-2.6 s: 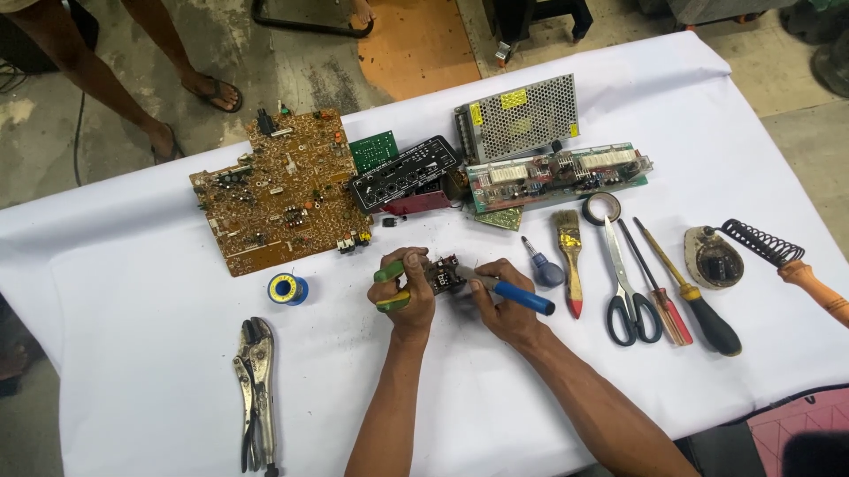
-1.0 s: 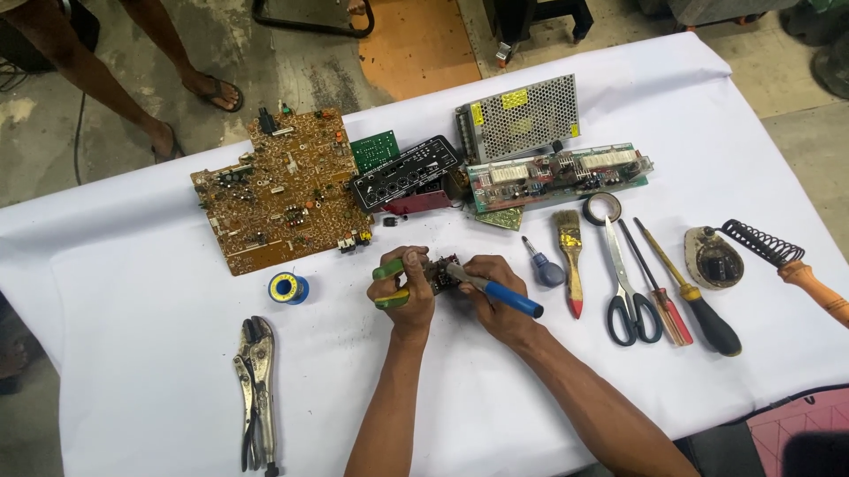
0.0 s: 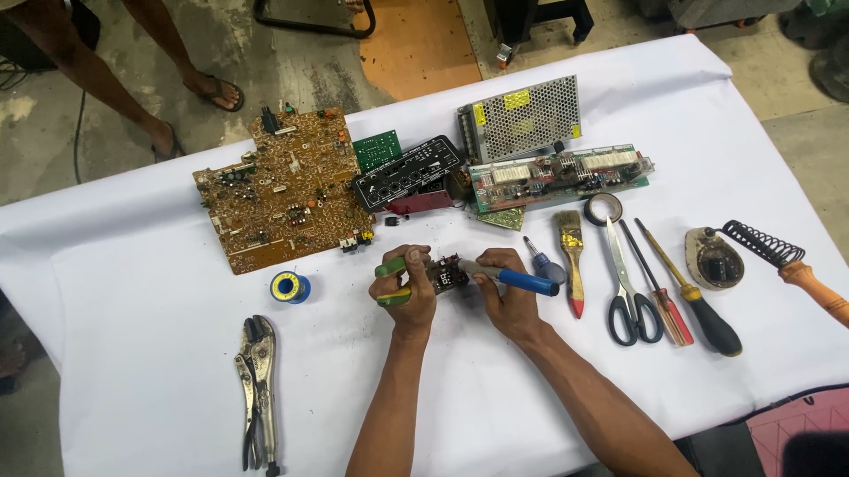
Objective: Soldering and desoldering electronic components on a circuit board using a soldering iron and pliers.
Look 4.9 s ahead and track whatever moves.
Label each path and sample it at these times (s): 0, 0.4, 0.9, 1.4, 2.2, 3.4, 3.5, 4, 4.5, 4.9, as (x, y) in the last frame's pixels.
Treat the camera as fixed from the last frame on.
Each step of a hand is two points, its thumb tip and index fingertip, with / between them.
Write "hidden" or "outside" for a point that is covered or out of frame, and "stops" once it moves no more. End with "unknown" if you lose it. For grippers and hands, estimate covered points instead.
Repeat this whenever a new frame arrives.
blue-handled soldering tool: (508, 277) (503, 282) (501, 282) (500, 279) (500, 280) (472, 265) (481, 258) (469, 266) (498, 261) (499, 270)
right hand: (475, 273)/(482, 266) (471, 280)/(478, 271) (469, 277)/(477, 272) (469, 277)/(478, 271) (468, 278)/(477, 272) (452, 269)/(459, 260) (458, 266)/(464, 258) (451, 269)/(459, 266) (474, 263)/(483, 259) (468, 268)/(478, 263)

